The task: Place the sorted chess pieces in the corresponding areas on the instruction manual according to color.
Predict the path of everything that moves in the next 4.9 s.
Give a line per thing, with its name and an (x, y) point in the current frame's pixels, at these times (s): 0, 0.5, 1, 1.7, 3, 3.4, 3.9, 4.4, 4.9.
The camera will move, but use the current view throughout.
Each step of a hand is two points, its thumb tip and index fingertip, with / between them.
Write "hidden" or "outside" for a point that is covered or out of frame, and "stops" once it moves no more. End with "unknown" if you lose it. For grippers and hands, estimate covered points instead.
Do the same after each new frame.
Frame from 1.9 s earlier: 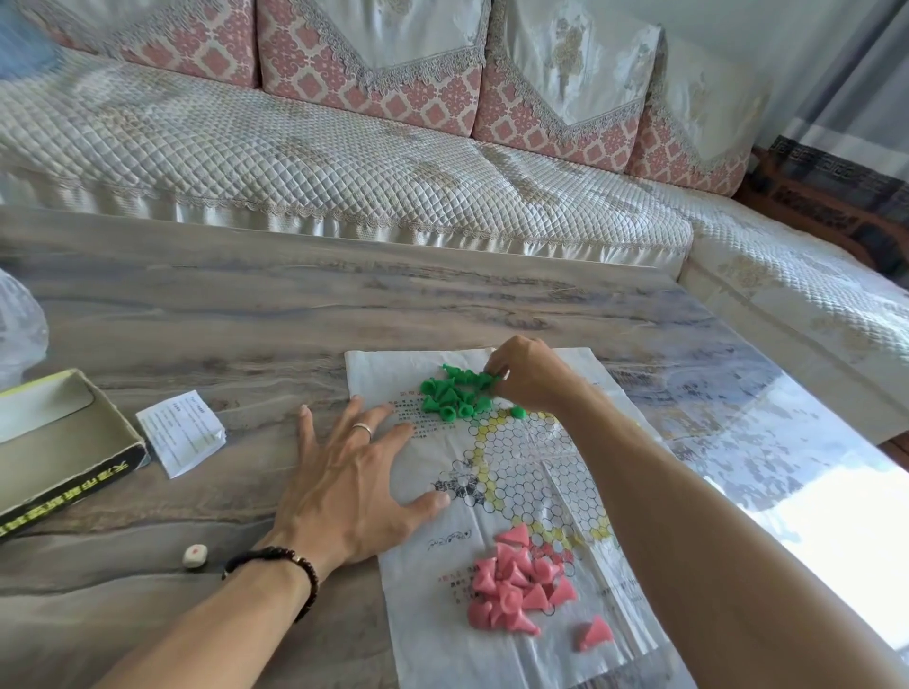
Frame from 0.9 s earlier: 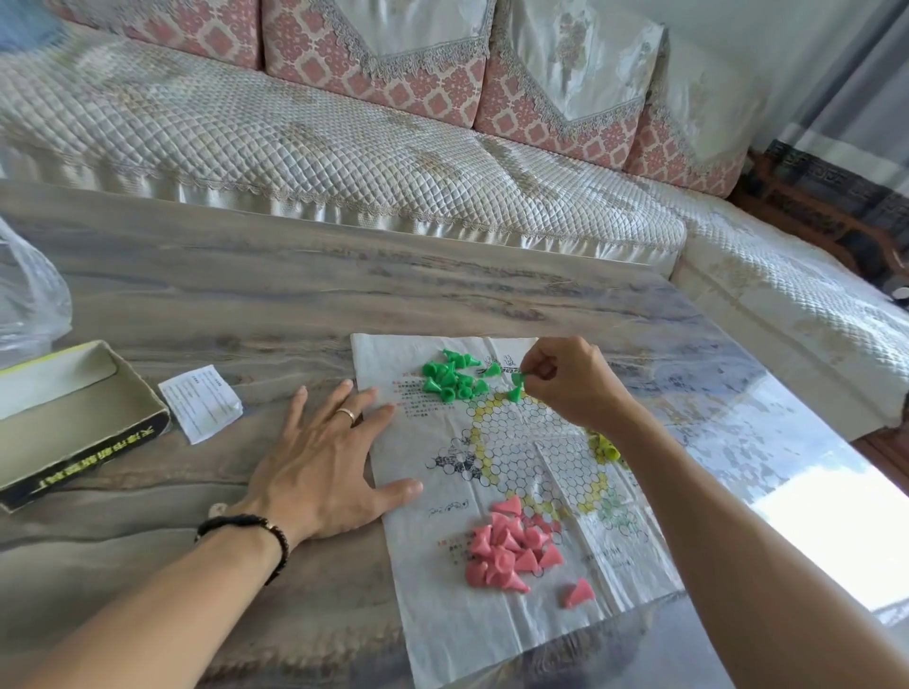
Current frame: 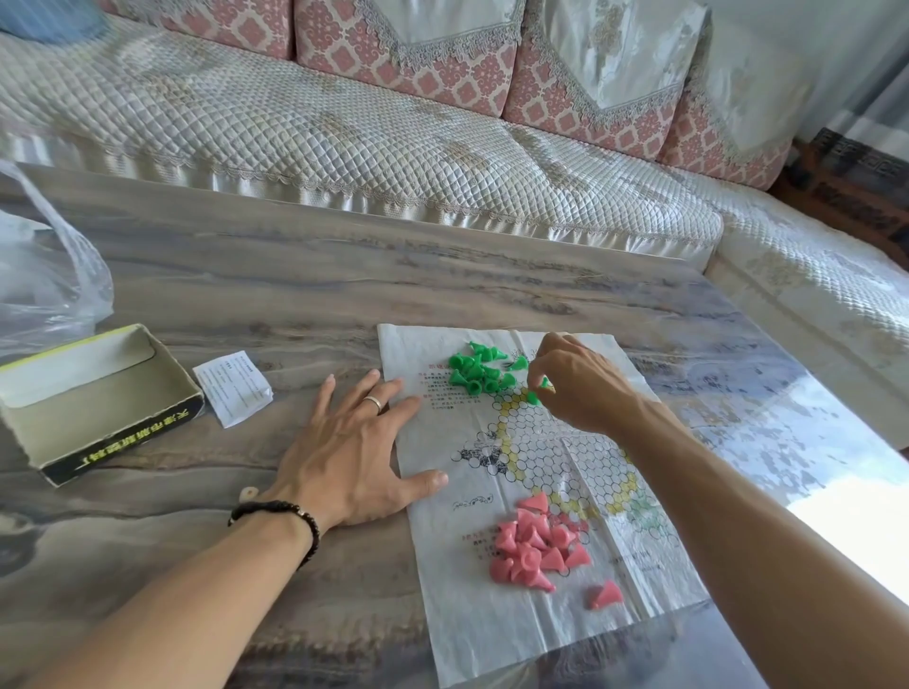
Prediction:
green cone game piece: (518, 364) (516, 363) (533, 349) (526, 396) hidden (522, 405) stops
green cone game piece: hidden hidden hidden hidden (494, 368) (513, 362) (511, 384) (513, 414) (511, 413)
right hand: (531, 386)/(526, 383) (531, 355)/(515, 342) (536, 339)/(528, 338) (526, 387)/(519, 383) (504, 364)/(492, 363) (518, 348)/(502, 348) (528, 369)/(511, 371) (512, 400)/(505, 397) (503, 366)/(496, 364)

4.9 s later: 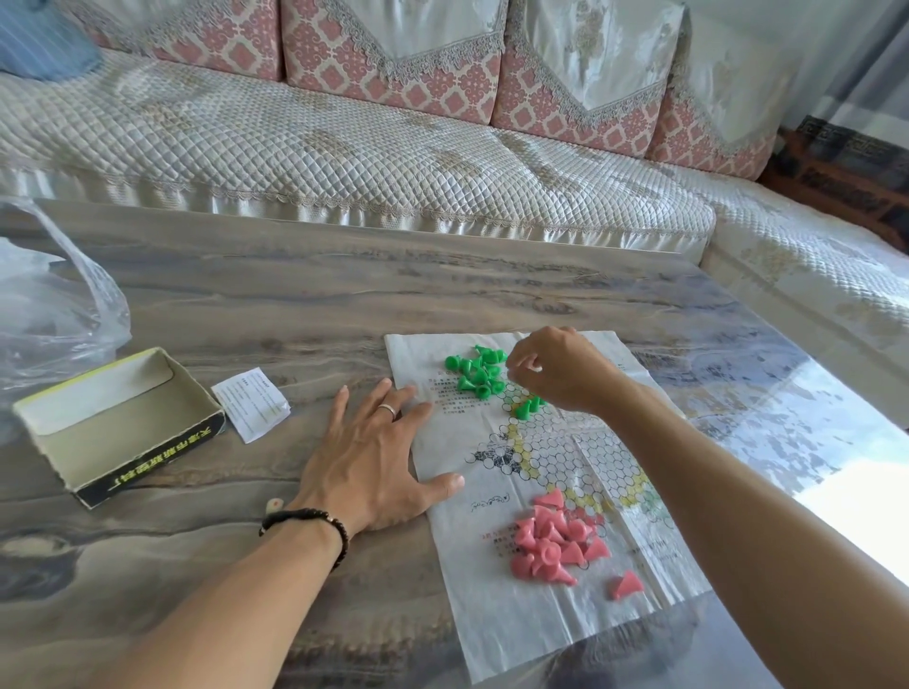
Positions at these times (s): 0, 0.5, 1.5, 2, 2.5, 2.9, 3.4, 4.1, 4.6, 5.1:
green cone game piece: hidden (492, 360) (515, 420) stops
green cone game piece: hidden hidden hidden hidden (473, 391) (485, 360) (507, 372) (534, 386) stops
right hand: (511, 368)/(504, 366) (502, 363)/(488, 359) (516, 410)/(509, 404) (507, 391)/(500, 374) (484, 385)/(464, 385) (483, 353)/(480, 349) (513, 350)/(510, 349) (544, 368)/(534, 372) (512, 344)/(502, 353) (496, 351)/(481, 335)

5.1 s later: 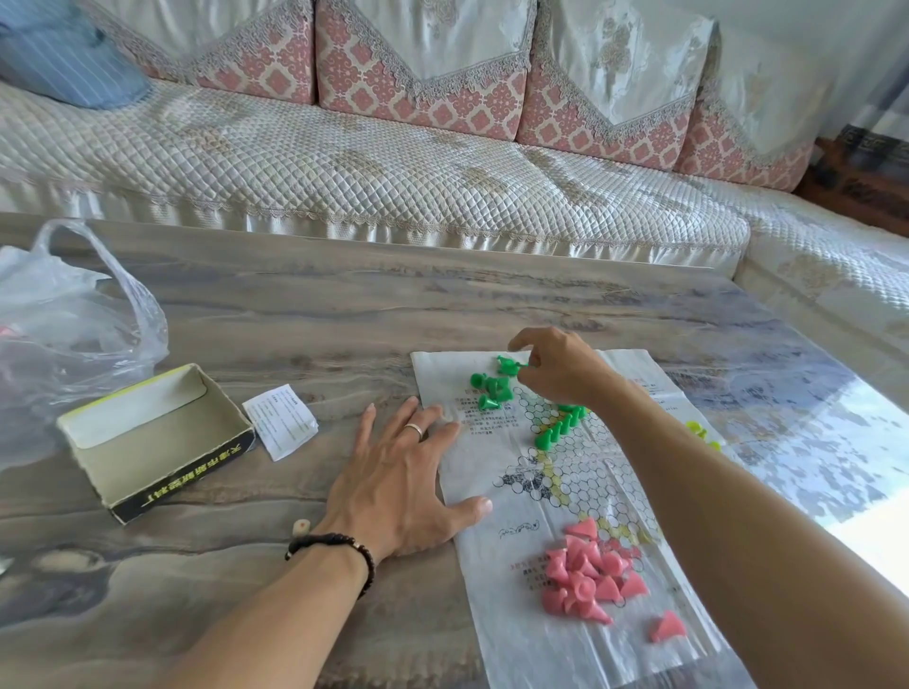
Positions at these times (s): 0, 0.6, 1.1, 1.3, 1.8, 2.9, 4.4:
green cone game piece: (514, 368) (553, 384) (557, 406) stops
green cone game piece: hidden (530, 379) (530, 379) (530, 379) (530, 379) (543, 365) (548, 421)
right hand: (524, 370)/(508, 353) (569, 377)/(555, 381) (558, 389)/(553, 387) (557, 395)/(552, 391) (548, 369)/(536, 362) (553, 359)/(545, 361) (502, 389)/(493, 380)

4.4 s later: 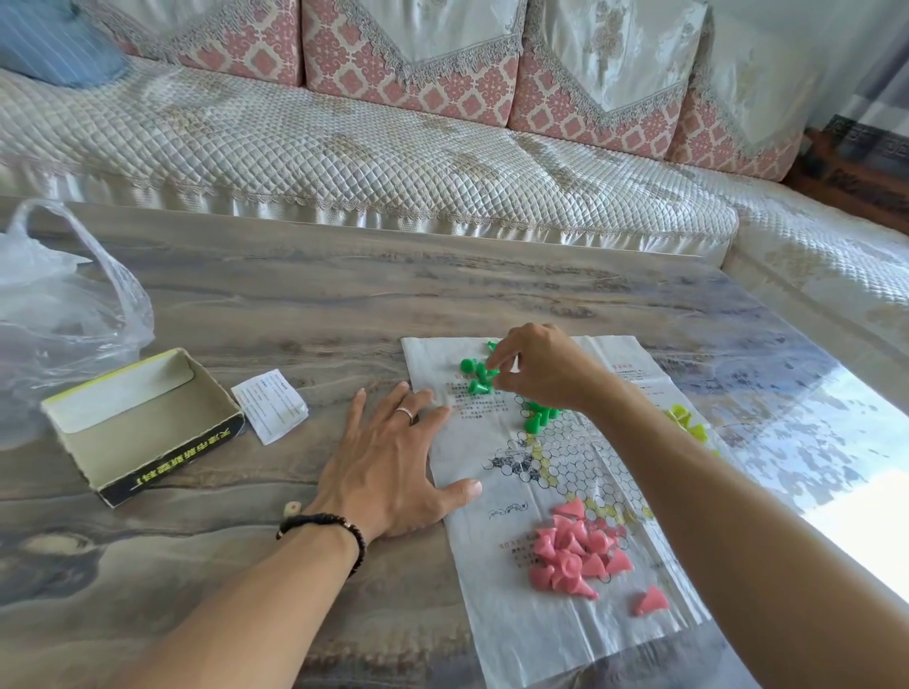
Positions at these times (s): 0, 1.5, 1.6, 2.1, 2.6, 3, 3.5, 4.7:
green cone game piece: (491, 372) (529, 398) (529, 404) (525, 413) stops
green cone game piece: hidden hidden hidden (494, 379) (494, 376) (500, 355) (539, 357) (537, 382)
right hand: (493, 374)/(483, 365) (534, 379)/(525, 381) (531, 387)/(522, 386) (526, 397)/(517, 397) (502, 375)/(481, 371) (510, 359)/(488, 348) (552, 343)/(541, 348) (518, 344)/(504, 346)

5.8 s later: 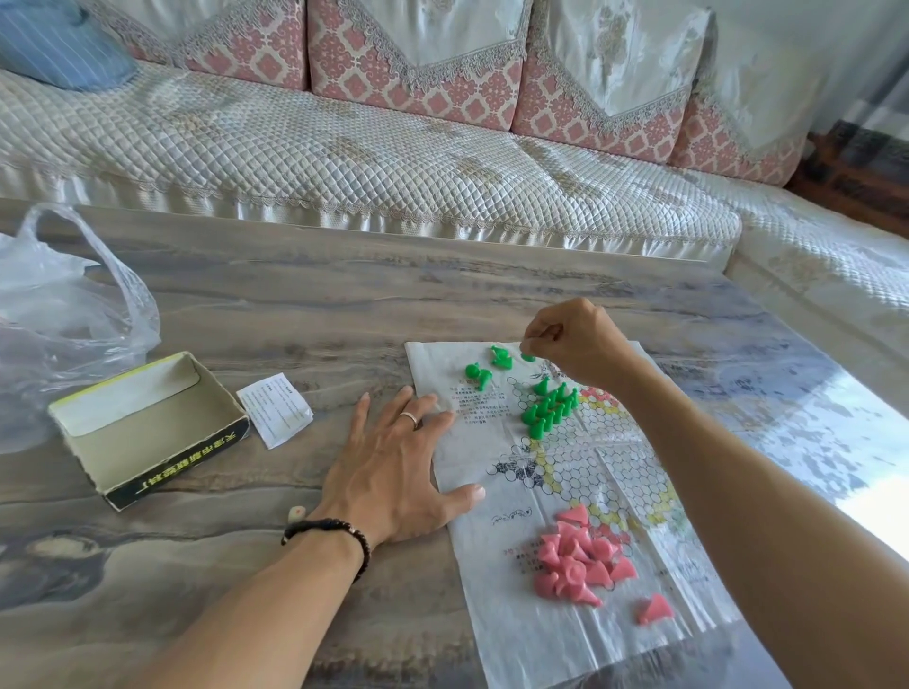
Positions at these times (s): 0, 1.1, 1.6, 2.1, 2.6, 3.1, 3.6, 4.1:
green cone game piece: (527, 355) (534, 396) stops
green cone game piece: (484, 378) (484, 378) (485, 379) (508, 356) (526, 369) (523, 395) stops
right hand: (526, 342)/(525, 346) (535, 379)/(527, 379) (482, 361)/(482, 365) (511, 341)/(508, 344) (531, 363)/(531, 363) (527, 380)/(518, 382) (523, 384)/(514, 379) (512, 357)/(505, 352)

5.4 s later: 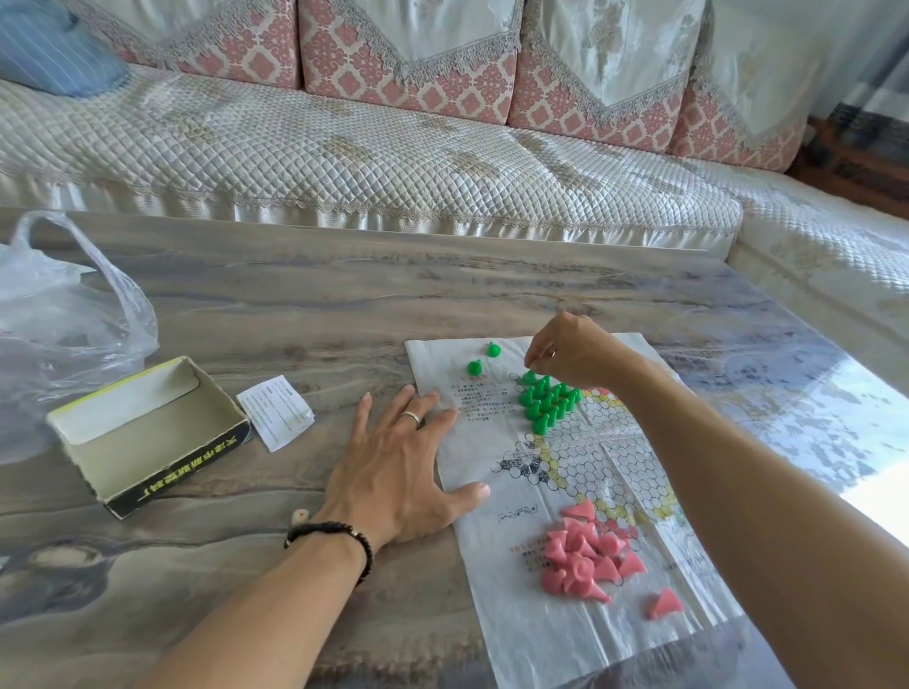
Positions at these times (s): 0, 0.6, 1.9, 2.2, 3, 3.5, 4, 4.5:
green cone game piece: (493, 349) (492, 350) (518, 376) (519, 385) stops
green cone game piece: (474, 368) (474, 368) (474, 368) (474, 368) (462, 363) (509, 346) (515, 371) (515, 374)
right hand: (538, 359)/(525, 362) (489, 334)/(501, 340) (532, 359)/(520, 366) (522, 371)/(516, 375) (468, 362)/(459, 359) (527, 331)/(509, 340) (520, 358)/(514, 362) (512, 348)/(508, 340)

